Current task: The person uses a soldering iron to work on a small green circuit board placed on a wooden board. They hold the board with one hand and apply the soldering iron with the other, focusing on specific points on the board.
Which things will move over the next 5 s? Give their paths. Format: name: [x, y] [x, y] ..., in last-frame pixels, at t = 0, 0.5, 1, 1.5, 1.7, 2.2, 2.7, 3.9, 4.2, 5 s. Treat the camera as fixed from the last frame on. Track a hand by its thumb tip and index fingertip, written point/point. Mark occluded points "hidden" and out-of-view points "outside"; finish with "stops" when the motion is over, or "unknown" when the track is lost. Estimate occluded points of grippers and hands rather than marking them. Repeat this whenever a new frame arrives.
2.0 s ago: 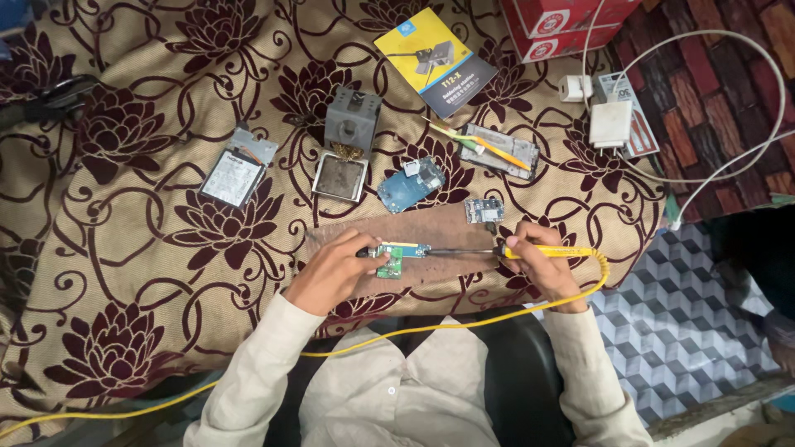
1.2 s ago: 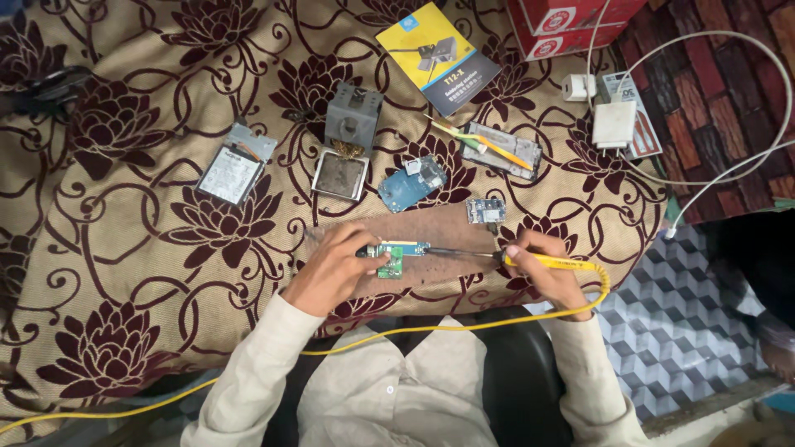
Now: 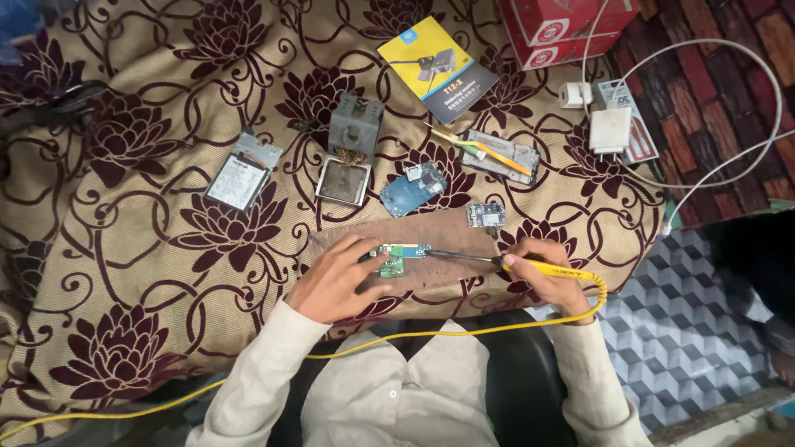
yellow soldering iron: [508, 262] [508, 263] [507, 261] [509, 254] [506, 261] [508, 257] [501, 256] [514, 234] [513, 231] [505, 245]
left hand: [382, 288]/[381, 257] [377, 276]/[385, 255] stops
right hand: [507, 259]/[512, 269] [507, 258]/[512, 270] [507, 257]/[513, 269] [509, 245]/[519, 260] [505, 260]/[511, 266] [507, 249]/[517, 262] [492, 251]/[512, 263] [514, 229]/[529, 240] [513, 227]/[528, 237] [502, 241]/[513, 248]

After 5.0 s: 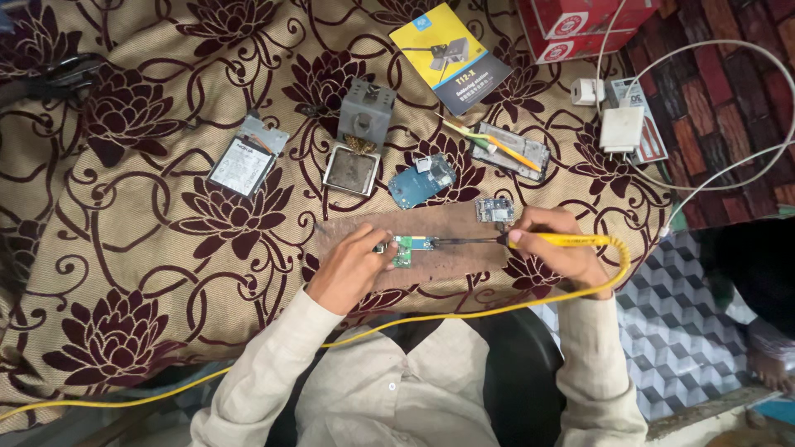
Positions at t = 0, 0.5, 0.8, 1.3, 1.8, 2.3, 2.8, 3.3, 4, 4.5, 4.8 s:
yellow soldering iron: [514, 240] [502, 255] [514, 234] [514, 227] [515, 236] [514, 224] [514, 221] [514, 226] [506, 237] [498, 265] [483, 305]
right hand: [512, 236]/[523, 244] [495, 257]/[511, 263] [511, 227]/[521, 237] [510, 216]/[527, 230] [506, 228]/[516, 237] [505, 212]/[519, 223] [501, 205]/[513, 216] [503, 217]/[511, 227] [492, 230]/[508, 241] [490, 272]/[498, 266] [480, 304]/[486, 298]

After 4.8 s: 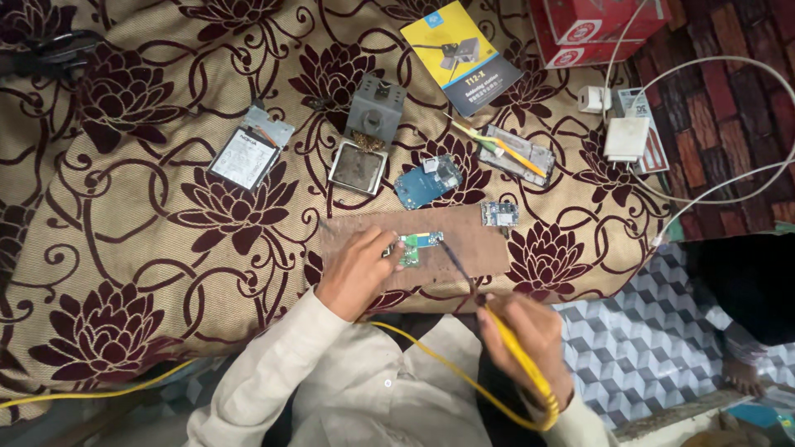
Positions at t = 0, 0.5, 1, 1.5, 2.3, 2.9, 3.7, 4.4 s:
yellow soldering iron: [489, 313] [477, 317] [475, 315] [479, 316] [475, 312] [517, 282] [513, 282] [521, 254]
left hand: [393, 269]/[398, 248] [390, 271]/[398, 246] [384, 275]/[399, 244] [381, 274]/[399, 244] [383, 276]/[399, 246] [373, 273]/[401, 249] [377, 277]/[400, 249] [379, 271]/[399, 249]
right hand: [486, 312]/[492, 306] [466, 313]/[473, 302] [467, 311]/[473, 309] [473, 309]/[477, 303] [464, 306]/[470, 301] [522, 274]/[530, 286] [520, 283]/[520, 287] [531, 248]/[532, 260]

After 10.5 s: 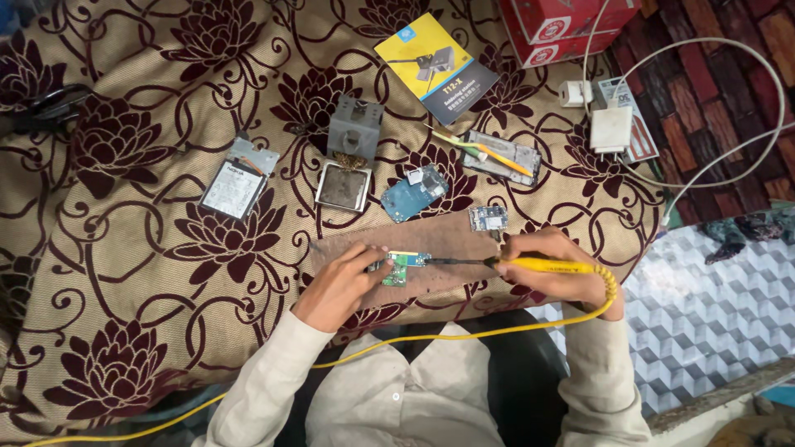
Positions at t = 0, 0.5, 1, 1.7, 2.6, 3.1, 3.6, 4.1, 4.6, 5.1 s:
yellow soldering iron: [506, 262] [507, 264] [501, 270] [511, 267] [488, 271] stops
left hand: [363, 283]/[388, 262] [365, 284]/[391, 263] [362, 284]/[388, 262] [371, 290]/[391, 260] [383, 289]/[389, 262] stops
right hand: [503, 269]/[518, 273] [503, 269]/[519, 271] [507, 283]/[508, 276] [511, 282]/[513, 268] [485, 281]/[488, 272] [483, 284]/[488, 277] [487, 283]/[489, 274] stops

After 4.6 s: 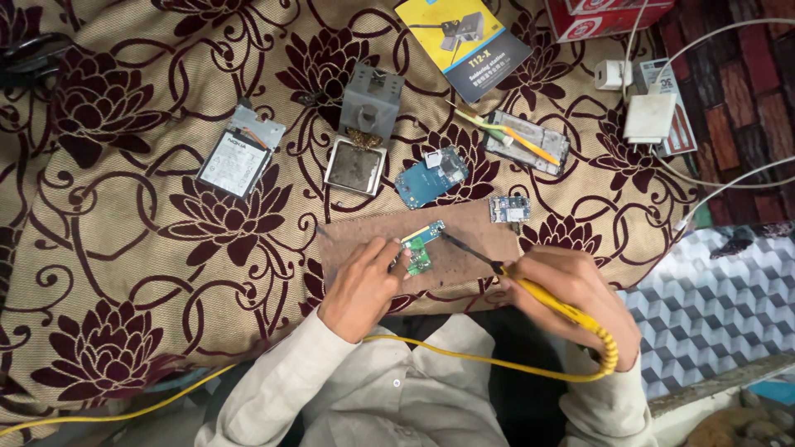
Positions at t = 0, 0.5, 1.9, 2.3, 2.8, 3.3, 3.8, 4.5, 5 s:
yellow soldering iron: [512, 276] [513, 271] [532, 252] [531, 243] [531, 236] [547, 242] [531, 243] stops
left hand: [394, 279]/[402, 253] [390, 282]/[403, 255] [381, 281]/[402, 257] [382, 278]/[404, 256] [382, 281]/[404, 258] [370, 281]/[402, 257] stops
right hand: [507, 286]/[518, 281] [509, 282]/[517, 280] [547, 260]/[548, 259] [539, 239]/[549, 248] [536, 229]/[549, 243] [557, 235]/[571, 249] [536, 237]/[551, 249] [534, 237]/[549, 250] [532, 247]/[544, 254]

